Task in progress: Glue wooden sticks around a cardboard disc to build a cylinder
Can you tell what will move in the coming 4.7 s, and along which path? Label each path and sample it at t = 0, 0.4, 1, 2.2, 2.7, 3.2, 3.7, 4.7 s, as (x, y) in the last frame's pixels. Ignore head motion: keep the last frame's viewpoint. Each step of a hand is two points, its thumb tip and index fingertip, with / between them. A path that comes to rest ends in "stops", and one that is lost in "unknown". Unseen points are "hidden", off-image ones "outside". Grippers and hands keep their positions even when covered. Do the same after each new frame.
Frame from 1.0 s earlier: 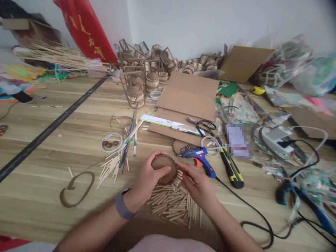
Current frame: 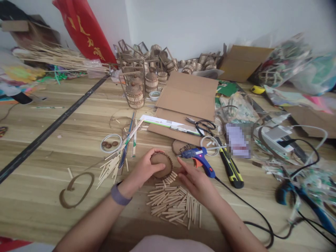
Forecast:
cardboard disc with glued sticks: (162, 166) (161, 162) (162, 162) (163, 156) stops
blue hot glue gun: (198, 155) (198, 153) (198, 154) (193, 169) (192, 173) (189, 177) (188, 177) (187, 179)
left hand: (164, 165)/(163, 153) (164, 159)/(159, 142) (165, 177)/(165, 146) (163, 167)/(160, 138) (163, 170)/(159, 137) (161, 168)/(160, 137) (162, 168)/(161, 139) (162, 168)/(162, 139)
right hand: (181, 174)/(174, 159) (196, 162)/(191, 155) (198, 163)/(199, 160) (186, 176)/(184, 175) (186, 178)/(188, 179) (181, 179)/(187, 183) stops

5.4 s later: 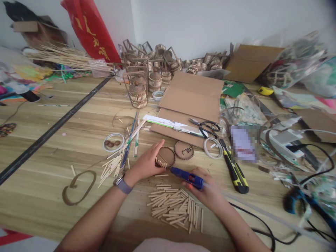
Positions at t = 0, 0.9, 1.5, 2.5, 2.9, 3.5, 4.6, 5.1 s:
blue hot glue gun: (190, 179) (201, 155) (201, 155) (201, 155) (201, 155) (201, 155) (206, 159) (191, 173)
short wooden stick: (162, 175) (162, 175) (165, 171) (167, 166) stops
right hand: (183, 181)/(188, 183) (168, 182)/(166, 185) (171, 177)/(163, 175) (170, 168)/(167, 168) (170, 167)/(167, 169) (171, 167)/(167, 159) (200, 165)/(202, 164) (184, 178)/(182, 176)

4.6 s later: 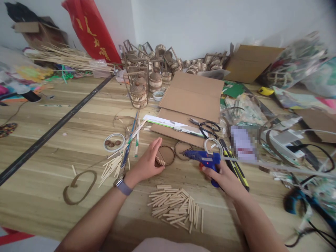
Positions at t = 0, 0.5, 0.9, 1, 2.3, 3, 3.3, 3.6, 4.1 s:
blue hot glue gun: (207, 159) (191, 173) (190, 173) (190, 174) (188, 175) (195, 167) (202, 156) stops
right hand: (201, 165)/(202, 164) (185, 178)/(183, 176) (185, 178)/(186, 181) (185, 179)/(186, 181) (183, 179)/(188, 182) (188, 172)/(190, 173) (201, 160)/(200, 167) (193, 168)/(191, 169) (168, 188)/(164, 189)

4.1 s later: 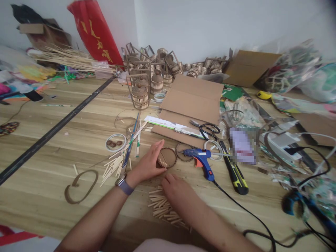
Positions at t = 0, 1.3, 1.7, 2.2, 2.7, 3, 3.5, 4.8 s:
blue hot glue gun: (201, 156) (201, 156) (201, 156) (201, 156) (201, 156) (201, 156) (201, 156) (193, 174)
short wooden stick: (162, 188) (169, 167) (168, 167) (168, 166) (167, 167) (167, 166) (167, 166) hidden
right hand: (169, 188)/(165, 190) (171, 168)/(168, 169) (171, 168)/(168, 169) (170, 167)/(168, 170) (169, 167)/(168, 169) (187, 162)/(184, 160) (200, 163)/(204, 166) (188, 179)/(187, 179)

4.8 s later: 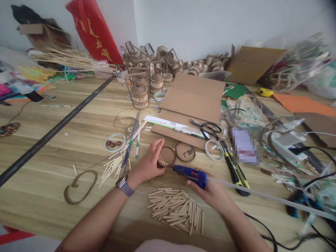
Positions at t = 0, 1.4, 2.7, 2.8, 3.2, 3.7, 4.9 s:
blue hot glue gun: (193, 175) (190, 177) (190, 177) (190, 177) (202, 159) (201, 155) (201, 155)
right hand: (188, 180)/(187, 179) (185, 180)/(189, 183) (184, 181)/(190, 185) (185, 180)/(190, 184) (200, 164)/(198, 168) (184, 176)/(180, 176) (174, 166)/(170, 165)

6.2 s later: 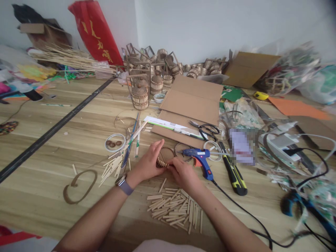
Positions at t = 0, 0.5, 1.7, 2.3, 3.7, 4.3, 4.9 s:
blue hot glue gun: (200, 155) (200, 155) (199, 156) (199, 165) (190, 172) (190, 172) (200, 163)
right hand: (170, 165)/(167, 168) (170, 166)/(167, 168) (199, 162)/(206, 169) (191, 172)/(191, 175) (185, 177)/(181, 175) (184, 177)/(182, 175) (190, 167)/(190, 168)

